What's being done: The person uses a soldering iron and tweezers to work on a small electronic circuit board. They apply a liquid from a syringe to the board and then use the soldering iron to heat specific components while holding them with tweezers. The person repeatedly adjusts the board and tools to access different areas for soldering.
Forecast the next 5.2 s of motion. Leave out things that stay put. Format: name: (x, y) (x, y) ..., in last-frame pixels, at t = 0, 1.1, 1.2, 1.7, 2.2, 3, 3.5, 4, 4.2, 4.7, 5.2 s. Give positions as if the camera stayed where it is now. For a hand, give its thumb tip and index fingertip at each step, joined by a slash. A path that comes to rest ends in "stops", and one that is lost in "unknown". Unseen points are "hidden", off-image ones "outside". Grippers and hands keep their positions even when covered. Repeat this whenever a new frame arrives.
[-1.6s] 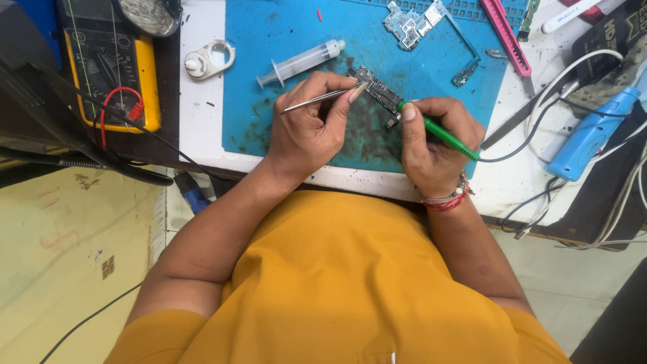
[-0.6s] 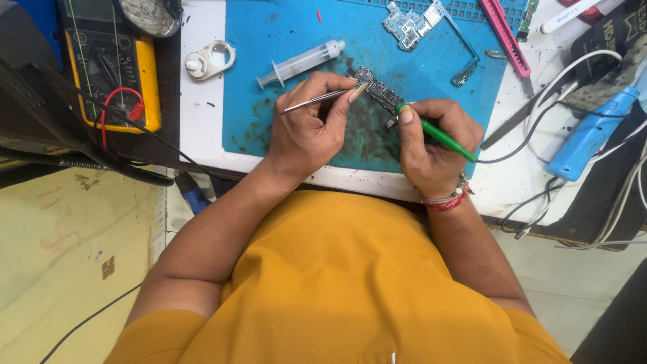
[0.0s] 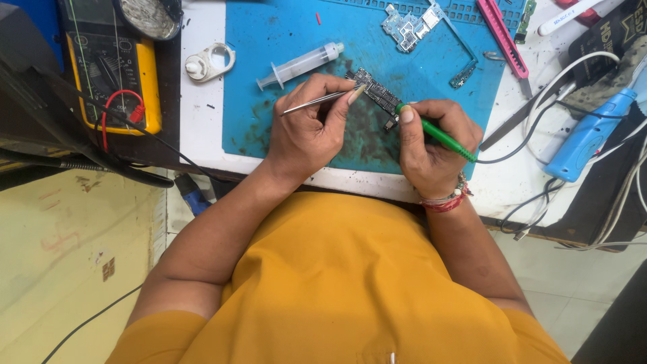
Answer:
green soldering iron: (432, 129) (430, 130) (431, 127) (430, 128) (414, 106) (404, 105) (427, 107) (428, 139) (428, 137) (427, 139) (423, 140)
metal tweezers: (318, 100) (321, 100) (321, 100) (321, 99) (306, 98) (300, 95) (323, 101) stops
small dark circuit board: (378, 94) (378, 94) (378, 94) (378, 94) (377, 91) (363, 110) (367, 83) stops
left hand: (353, 93)/(348, 88) (353, 92)/(348, 89) (353, 93)/(348, 88) (353, 93)/(348, 88) (347, 86)/(341, 80) (340, 85)/(335, 79) (357, 97)/(353, 90) stops
right hand: (410, 103)/(415, 110) (407, 105)/(413, 111) (412, 101)/(415, 107) (410, 105)/(414, 112) (392, 114)/(407, 78) (385, 111)/(389, 78) (422, 104)/(423, 73) (407, 117)/(418, 119) (406, 113)/(418, 117) (405, 114)/(416, 119) (402, 116)/(412, 121)

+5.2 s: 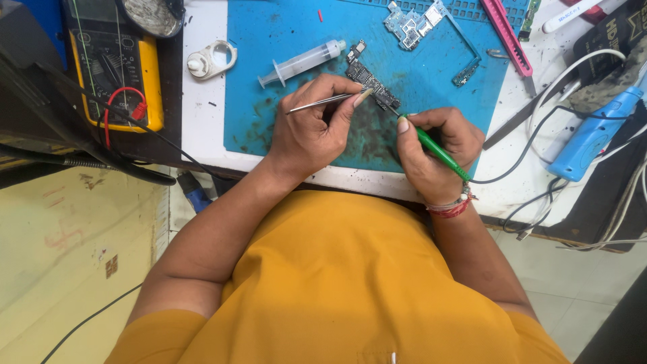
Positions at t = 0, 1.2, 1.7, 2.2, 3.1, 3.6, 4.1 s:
green soldering iron: (427, 142) (432, 135) (439, 131) stops
right hand: (406, 117)/(416, 122) (415, 112)/(426, 113) stops

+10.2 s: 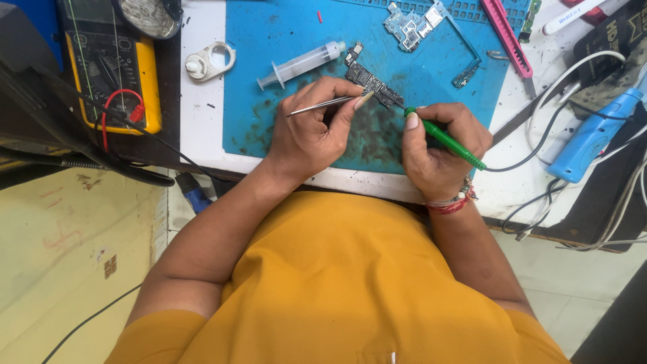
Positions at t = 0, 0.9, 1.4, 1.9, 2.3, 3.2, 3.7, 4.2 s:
green soldering iron: (439, 133) (442, 134) (441, 134) (440, 134) (441, 133) (437, 131) (436, 132) (429, 116)
right hand: (415, 111)/(423, 116) (419, 108)/(427, 113) (417, 110)/(425, 114) (417, 110)/(425, 114) (417, 109)/(426, 114) (418, 106)/(424, 110) (417, 106)/(423, 110) (402, 105)/(415, 82)

